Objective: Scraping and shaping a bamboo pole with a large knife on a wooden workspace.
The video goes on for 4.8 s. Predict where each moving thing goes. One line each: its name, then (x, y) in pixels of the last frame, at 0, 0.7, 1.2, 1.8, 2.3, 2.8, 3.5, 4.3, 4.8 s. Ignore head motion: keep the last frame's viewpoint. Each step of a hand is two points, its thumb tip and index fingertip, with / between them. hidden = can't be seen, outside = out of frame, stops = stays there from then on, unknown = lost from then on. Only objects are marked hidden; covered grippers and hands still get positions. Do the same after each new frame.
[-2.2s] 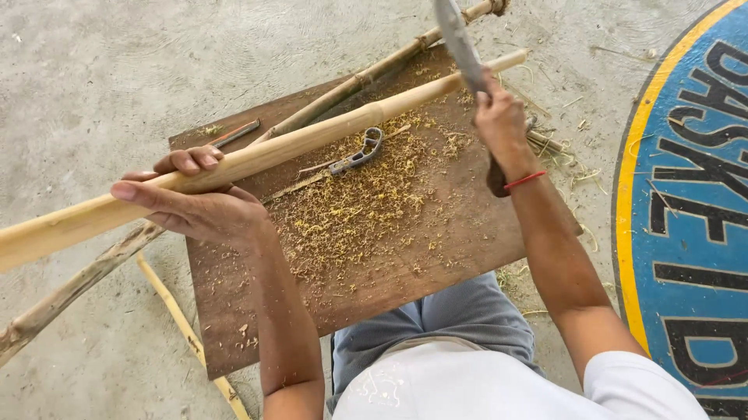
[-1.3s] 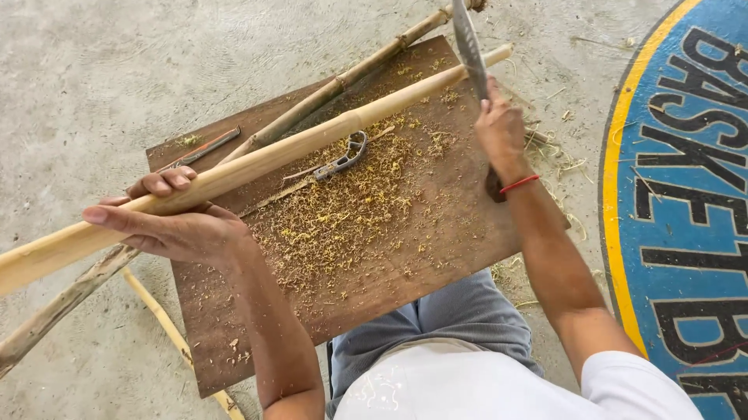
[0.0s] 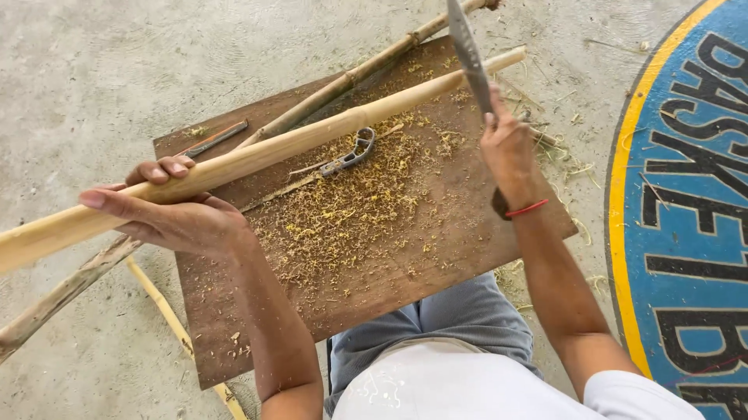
pale scraped bamboo pole: (267, 153) (257, 138) (268, 142) (267, 131) (268, 136) (263, 143) (263, 141) (265, 130) (263, 130)
large knife with perforated blade: (479, 86) (499, 77) (424, 93) (395, 101) (459, 86) (482, 86) (488, 85) (504, 86) (445, 96)
left hand: (91, 204)/(126, 181) (76, 204)/(57, 177) (82, 207)/(61, 180) (96, 188)/(52, 175) (104, 188)/(57, 184) (109, 191)/(86, 187) (121, 177)/(98, 182) (133, 173)/(92, 173) (126, 172)/(81, 178)
right hand: (494, 118)/(502, 85) (503, 91)/(512, 62) (436, 121)/(434, 80) (410, 127)/(410, 89) (464, 115)/(475, 78) (488, 107)/(497, 76) (496, 113)/(503, 84) (510, 107)/(521, 81) (457, 124)/(462, 84)

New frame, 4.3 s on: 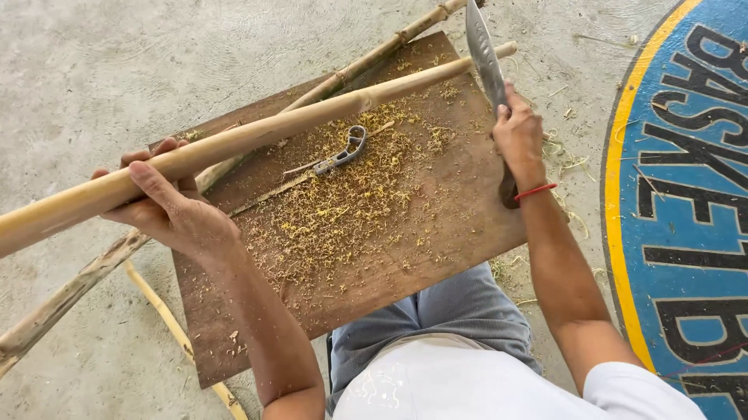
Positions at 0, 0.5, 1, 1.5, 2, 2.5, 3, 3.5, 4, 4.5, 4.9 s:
pale scraped bamboo pole: (259, 133) (257, 132) (262, 136) (258, 141) (254, 136) (261, 136) (258, 131) (260, 141) (257, 151) (261, 144) (259, 142)
large knife with perforated blade: (494, 86) (436, 97) (384, 104) (418, 90) (452, 73) (483, 78) (387, 102) (426, 84) (470, 75) (444, 84) (362, 104)
left hand: (131, 176)/(92, 177) (124, 175)/(81, 182) (135, 175)/(92, 186) (131, 180)/(84, 193) (135, 175)/(75, 198) (135, 171)/(74, 202) (123, 170)/(55, 204) (143, 177)/(83, 200) (143, 193)/(88, 211) (149, 178)/(88, 207) (144, 175)/(81, 217)
right hand: (501, 107)/(511, 81) (449, 124)/(452, 85) (397, 131)/(399, 92) (428, 124)/(438, 85) (459, 100)/(469, 67) (486, 95)/(496, 65) (408, 135)/(411, 98) (440, 120)/(445, 80) (479, 101)/(484, 73) (447, 111)/(453, 73) (380, 140)/(382, 102)

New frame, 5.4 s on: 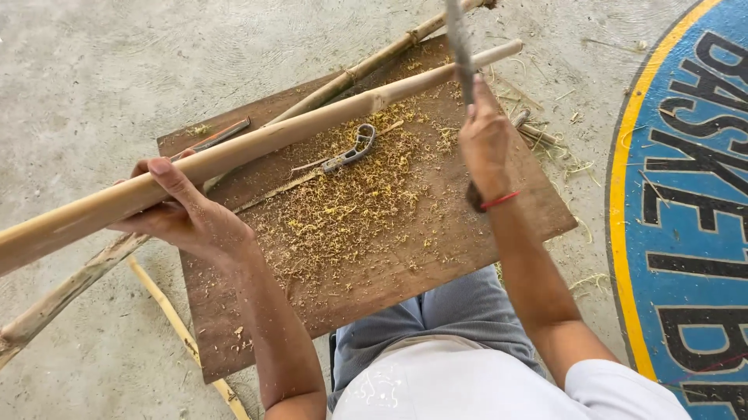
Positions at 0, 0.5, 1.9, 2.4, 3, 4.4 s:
large knife with perforated blade: (465, 77) (462, 83) (500, 74) (370, 103) (396, 105) (391, 105)
left hand: (155, 170)/(95, 204) (129, 151)/(75, 178) (127, 168)/(64, 191) (109, 177)/(46, 225) (117, 176)/(60, 224) (109, 178)/(54, 189)
right hand: (472, 109)/(484, 79) (470, 106)/(479, 74) (506, 96)/(516, 70) (394, 135)/(398, 98) (414, 148)/(419, 108) (410, 147)/(410, 106)

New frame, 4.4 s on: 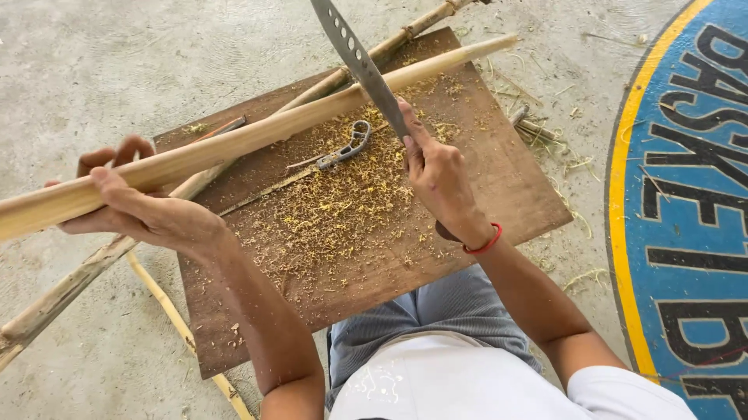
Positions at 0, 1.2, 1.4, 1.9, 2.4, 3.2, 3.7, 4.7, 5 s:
large knife with perforated blade: (383, 98) (420, 98) (409, 98) (377, 107) (462, 80) (388, 113) (485, 85) (372, 95) (430, 72)
left hand: (99, 177)/(46, 189) (94, 174)/(44, 194) (95, 176)/(47, 192) (72, 168)/(17, 193) (70, 178)/(20, 196) (61, 185)/(30, 195) (61, 203)/(36, 183) (31, 222)/outside (36, 216)/(14, 198)
right hand: (403, 140)/(402, 99) (441, 137)/(448, 97) (431, 138)/(430, 96) (410, 158)/(407, 119) (469, 118)/(481, 85) (420, 168)/(426, 131) (491, 112)/(502, 72) (388, 137)/(393, 97) (440, 102)/(450, 66)

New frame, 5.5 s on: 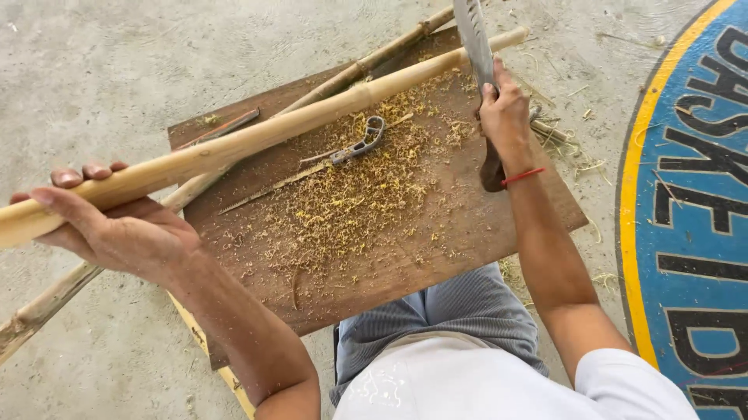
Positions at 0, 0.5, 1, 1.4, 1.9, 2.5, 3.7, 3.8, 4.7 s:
large knife with perforated blade: (483, 65) (465, 65) (436, 78) (374, 92) (460, 72) (460, 83) (408, 106) (465, 84) (418, 110)
left hand: (44, 205)/(19, 191) (47, 208)/(23, 194) (49, 206)/(12, 192) (40, 214)/(11, 194) (29, 217)/(6, 202) (38, 205)/(11, 192) (69, 210)/(47, 191) (68, 213)/(39, 192) (62, 210)/(45, 191)
right hand: (485, 89)/(497, 57) (470, 87)/(480, 52) (441, 101)/(446, 76) (386, 126)/(387, 89) (463, 102)/(474, 68) (465, 118)/(476, 82) (429, 143)/(426, 106) (469, 117)/(468, 80) (438, 154)/(446, 114)

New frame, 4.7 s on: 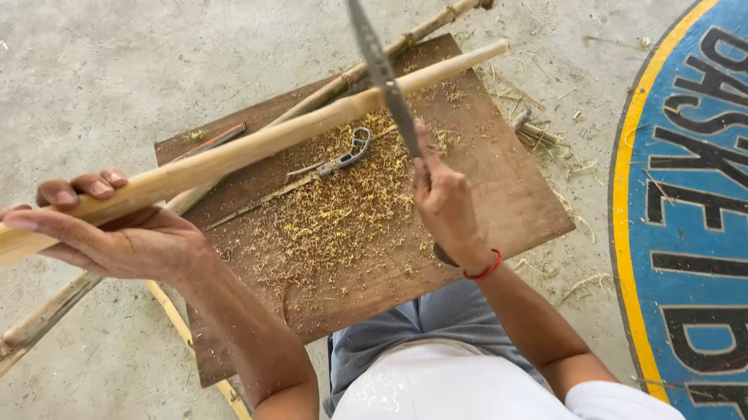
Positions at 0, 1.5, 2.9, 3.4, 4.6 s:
large knife with perforated blade: (401, 114) (409, 106) (380, 128) (396, 117) (472, 92)
left hand: (40, 229)/(22, 211) (34, 224)/(20, 207) (25, 235)/(70, 213) (6, 230)/(45, 211) outside/(69, 231)
right hand: (422, 157)/(429, 118) (427, 146)/(427, 109) (412, 178)/(409, 140) (428, 168)/(423, 124) (485, 131)/(497, 94)

